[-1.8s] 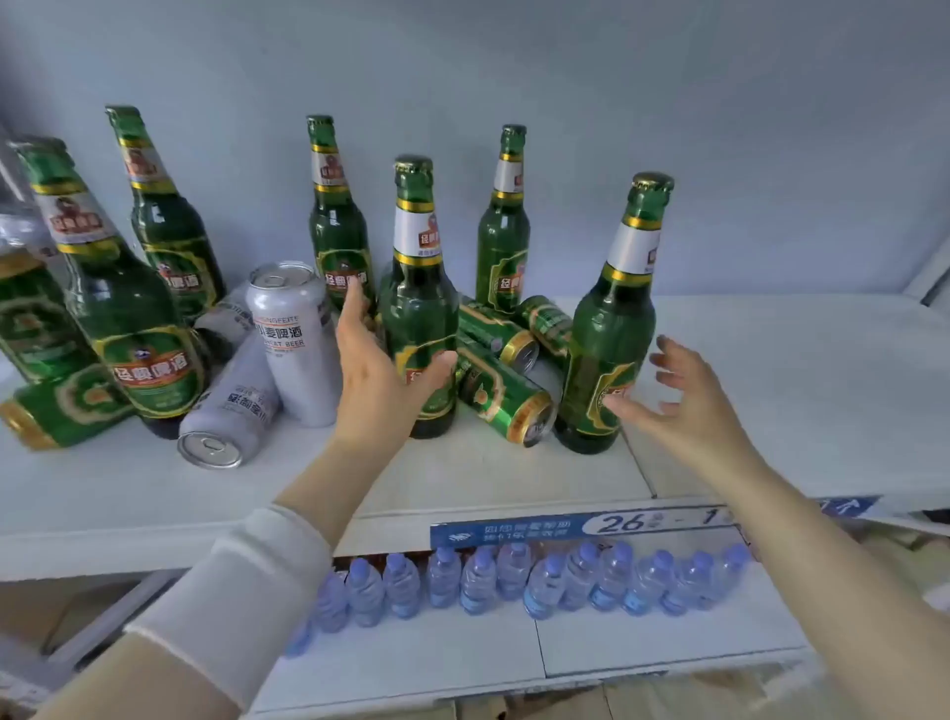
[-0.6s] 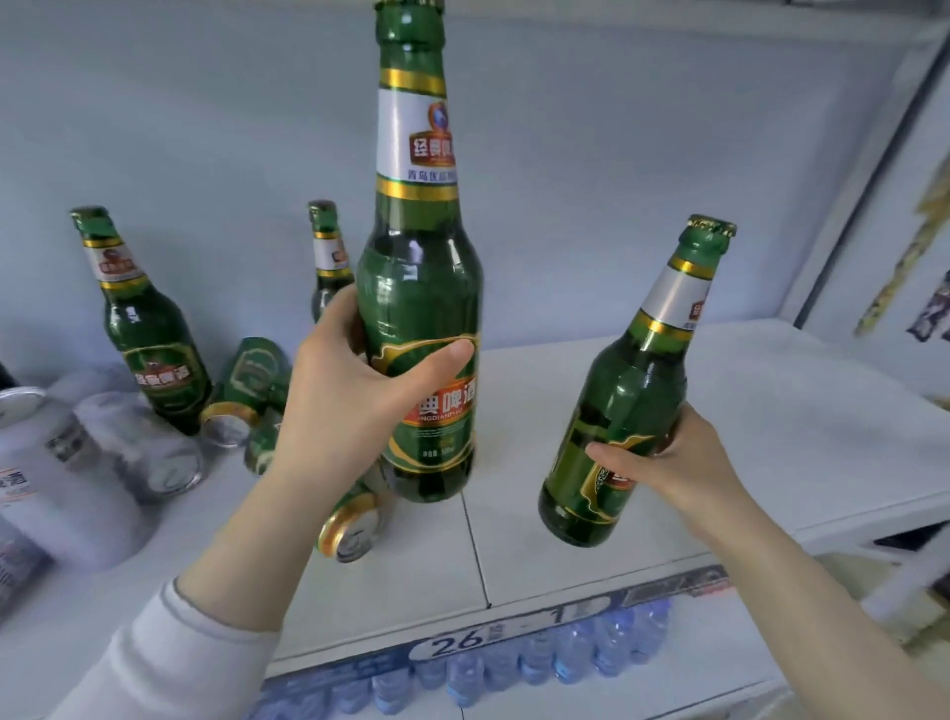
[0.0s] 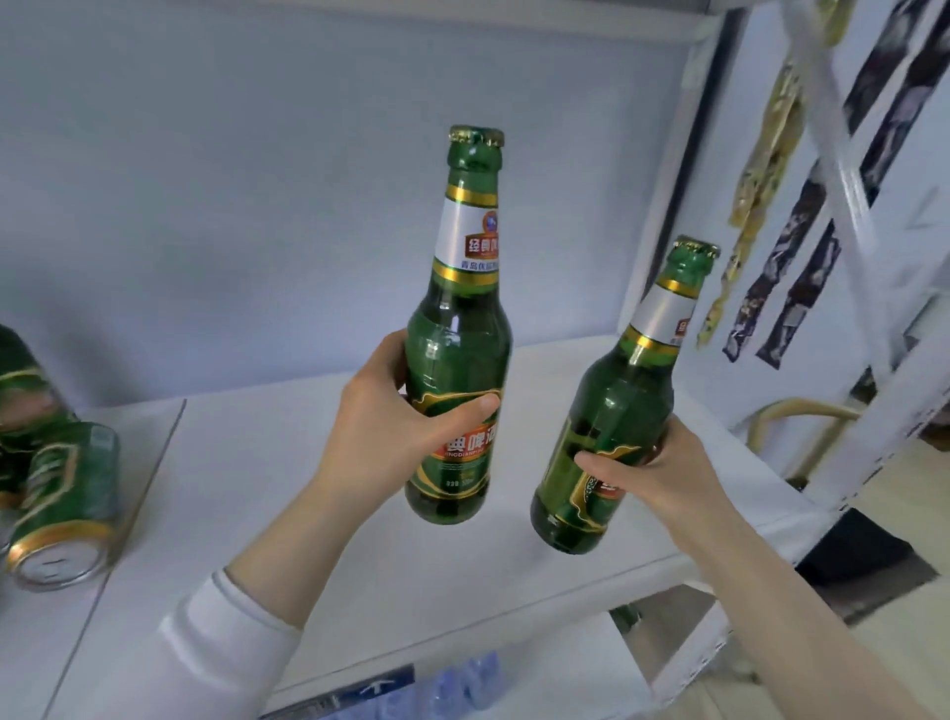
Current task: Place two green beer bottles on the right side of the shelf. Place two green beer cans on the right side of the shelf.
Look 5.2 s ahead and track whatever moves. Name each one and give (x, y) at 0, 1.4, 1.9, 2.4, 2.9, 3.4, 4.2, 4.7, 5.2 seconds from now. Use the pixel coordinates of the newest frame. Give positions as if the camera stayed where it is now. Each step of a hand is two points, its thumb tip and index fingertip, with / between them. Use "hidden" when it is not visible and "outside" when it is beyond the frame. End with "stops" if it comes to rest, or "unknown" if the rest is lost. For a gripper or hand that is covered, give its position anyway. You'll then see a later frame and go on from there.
green glass beer bottle: (459, 344) (564, 312) (571, 304) (566, 301) (574, 308) stops
green glass beer bottle: (617, 411) (638, 303) (631, 300) (615, 294) (617, 308) stops
green beer can with gold rim: (65, 502) (65, 502) (65, 502) (65, 502) (65, 502) (65, 502) (83, 500) (91, 485) (83, 507)
left hand: (492, 402)/(448, 335) (599, 331)/(560, 295) (604, 261)/(578, 233) (599, 258)/(574, 231) (562, 354)/(515, 327) (461, 493)/(419, 466) outside outside outside
right hand: (574, 463)/(600, 411) (615, 346)/(638, 312) (617, 361)/(636, 332) (600, 355)/(621, 328) (621, 389)/(645, 351) (539, 483)/(538, 425) (2, 610)/(92, 480) (14, 554)/(48, 464) outside

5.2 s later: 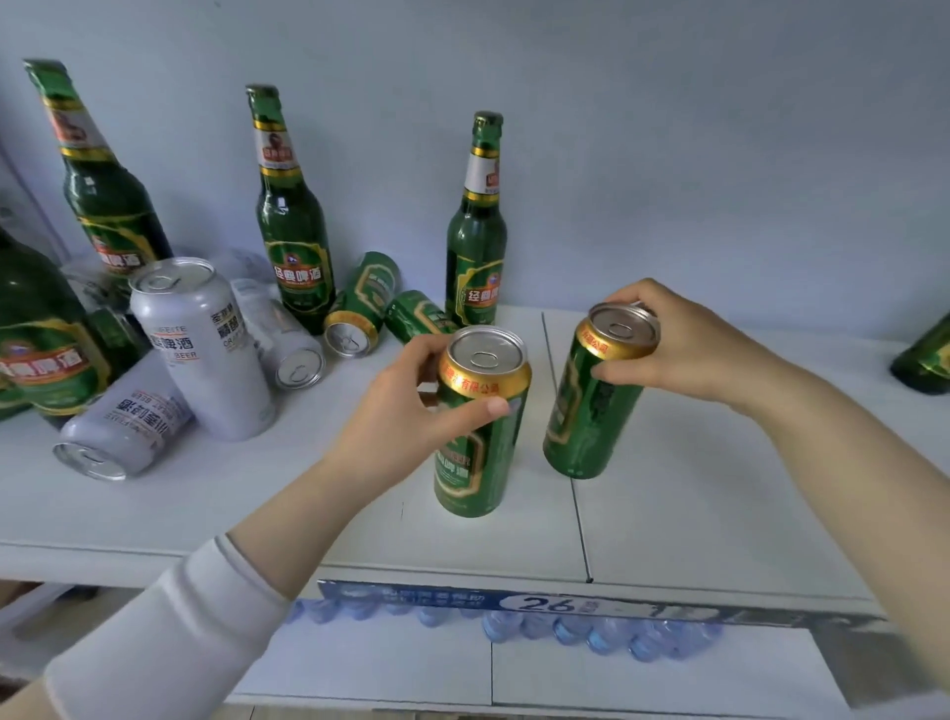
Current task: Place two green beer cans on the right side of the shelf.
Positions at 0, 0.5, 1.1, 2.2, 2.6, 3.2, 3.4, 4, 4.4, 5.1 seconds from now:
green beer can with gold rim: (479, 423) (487, 423) (870, 229) (854, 332) (838, 330) (853, 329) (861, 325) (863, 324) stops
green beer can with gold rim: (598, 390) (603, 390) (919, 390) outside (934, 338) (937, 333) (933, 331) (943, 329) stops
left hand: (518, 410)/(476, 343) (509, 465)/(482, 381) (948, 253)/(846, 183) (915, 341)/(852, 295) (904, 341)/(837, 294) (920, 308)/(921, 244) (930, 304)/(924, 241) (938, 308)/(900, 237) (817, 399)/(793, 343) (483, 512)/(440, 425)
right hand: (589, 371)/(594, 305) (538, 434)/(625, 393) (842, 436)/(880, 396) (905, 387)/(926, 342) (892, 382)/(927, 344) (891, 379)/(930, 364) (886, 377)/(925, 361) (898, 382)/(940, 366) (891, 423)/(913, 388) (553, 472)/(573, 405)

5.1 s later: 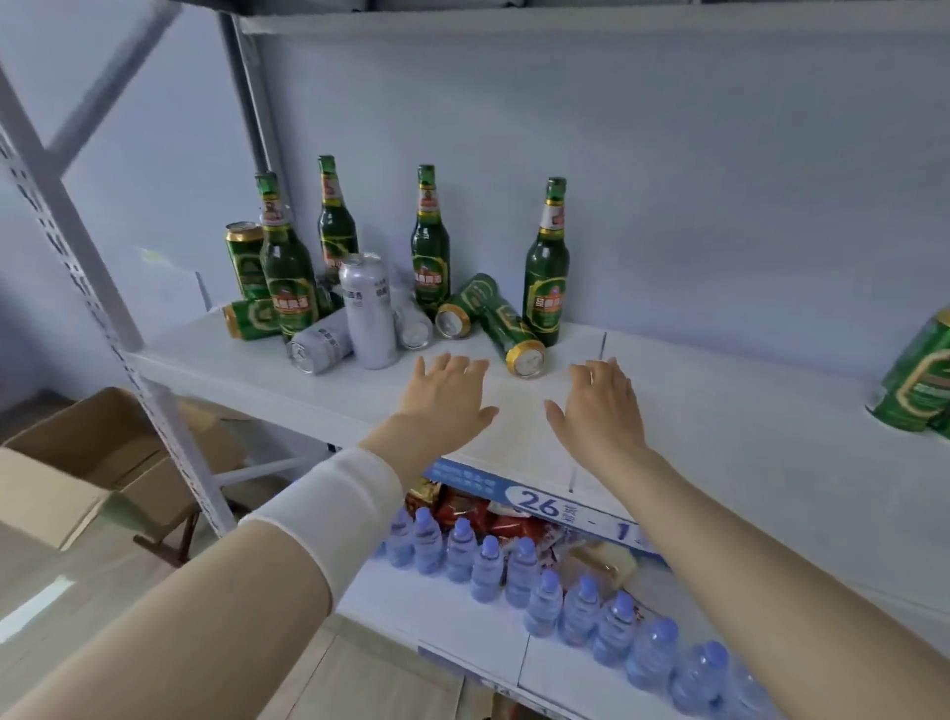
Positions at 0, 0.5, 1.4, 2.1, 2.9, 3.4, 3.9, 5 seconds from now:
green beer can with gold rim: (466, 304) (466, 304) (475, 296) (468, 319) (698, 235) outside outside outside
green beer can with gold rim: (512, 338) (512, 338) (534, 329) (547, 333) (761, 366) outside outside outside
left hand: (495, 402)/(482, 352) (468, 358)/(455, 329) (470, 315)/(459, 280) (491, 308)/(468, 247) (724, 250)/(691, 202) outside outside outside
right hand: (549, 396)/(577, 362) (504, 370)/(533, 342) (528, 343)/(554, 302) (527, 339)/(561, 297) (719, 399)/(757, 369) outside outside outside

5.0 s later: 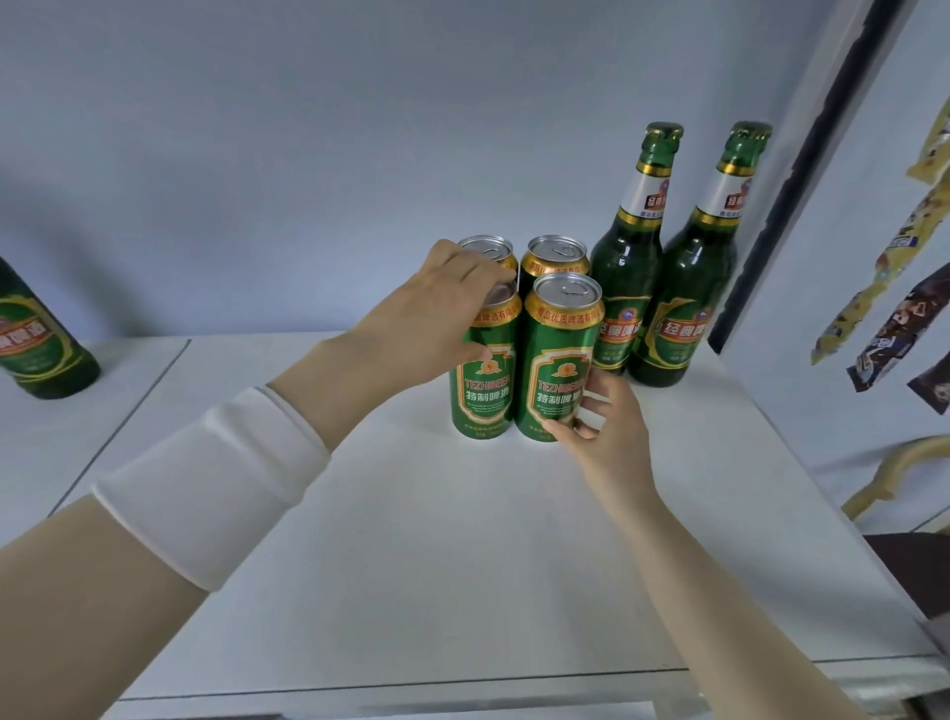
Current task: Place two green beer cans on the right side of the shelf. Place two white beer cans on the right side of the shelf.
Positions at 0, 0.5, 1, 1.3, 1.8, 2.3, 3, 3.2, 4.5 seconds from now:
left hand: (490, 350)/(510, 264) (491, 349)/(504, 257) (297, 484)/(276, 392) outside outside outside outside outside outside
right hand: (543, 419)/(579, 371) (539, 418)/(581, 367) (398, 521)/(421, 442) (109, 536)/(126, 444) outside outside outside outside outside

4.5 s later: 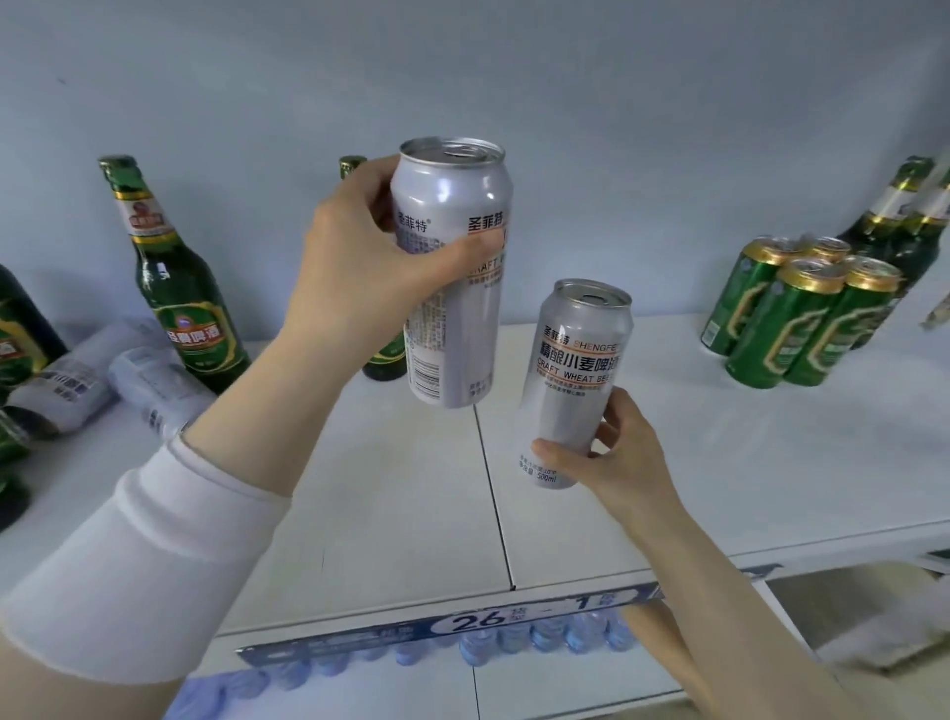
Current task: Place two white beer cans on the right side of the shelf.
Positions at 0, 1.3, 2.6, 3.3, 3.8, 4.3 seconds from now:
white beer can: (450, 273) (649, 315) (647, 305) (665, 306) (671, 298) (671, 298)
white beer can: (573, 384) (706, 317) (709, 298) (714, 294) stops
left hand: (497, 234)/(443, 171) (679, 301)/(644, 258) (677, 282)/(657, 238) (694, 287)/(679, 233) (596, 383)/(572, 332) (319, 506)/(273, 440)
right hand: (532, 447)/(568, 394) (673, 357)/(692, 325) (682, 344)/(726, 327) (680, 344)/(718, 330) (651, 405)/(670, 362) (369, 494)/(382, 423)

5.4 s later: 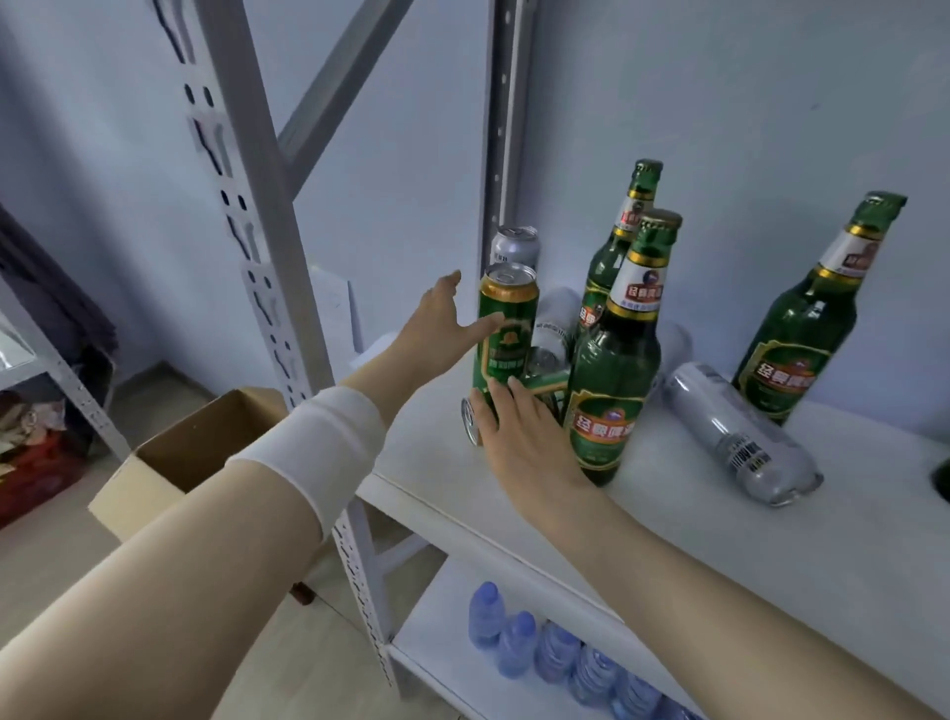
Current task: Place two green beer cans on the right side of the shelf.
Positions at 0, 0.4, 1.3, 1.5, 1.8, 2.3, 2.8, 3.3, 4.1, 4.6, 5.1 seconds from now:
green beer can with gold rim: (506, 327) (493, 328) (458, 354) (444, 348) (537, 335) hidden hidden hidden hidden hidden hidden
green beer can with gold rim: (517, 404) (523, 408) (489, 419) (512, 437) (707, 545) hidden hidden hidden hidden outside outside
left hand: (503, 315)/(456, 271) (515, 326)/(490, 274) (477, 365)/(462, 305) (465, 355)/(451, 296) (580, 366)/(563, 257) unknown
right hand: (501, 428)/(478, 370) (503, 452)/(484, 405) (432, 441)/(503, 390) (460, 454)/(524, 424) (638, 562)/(706, 546) unknown

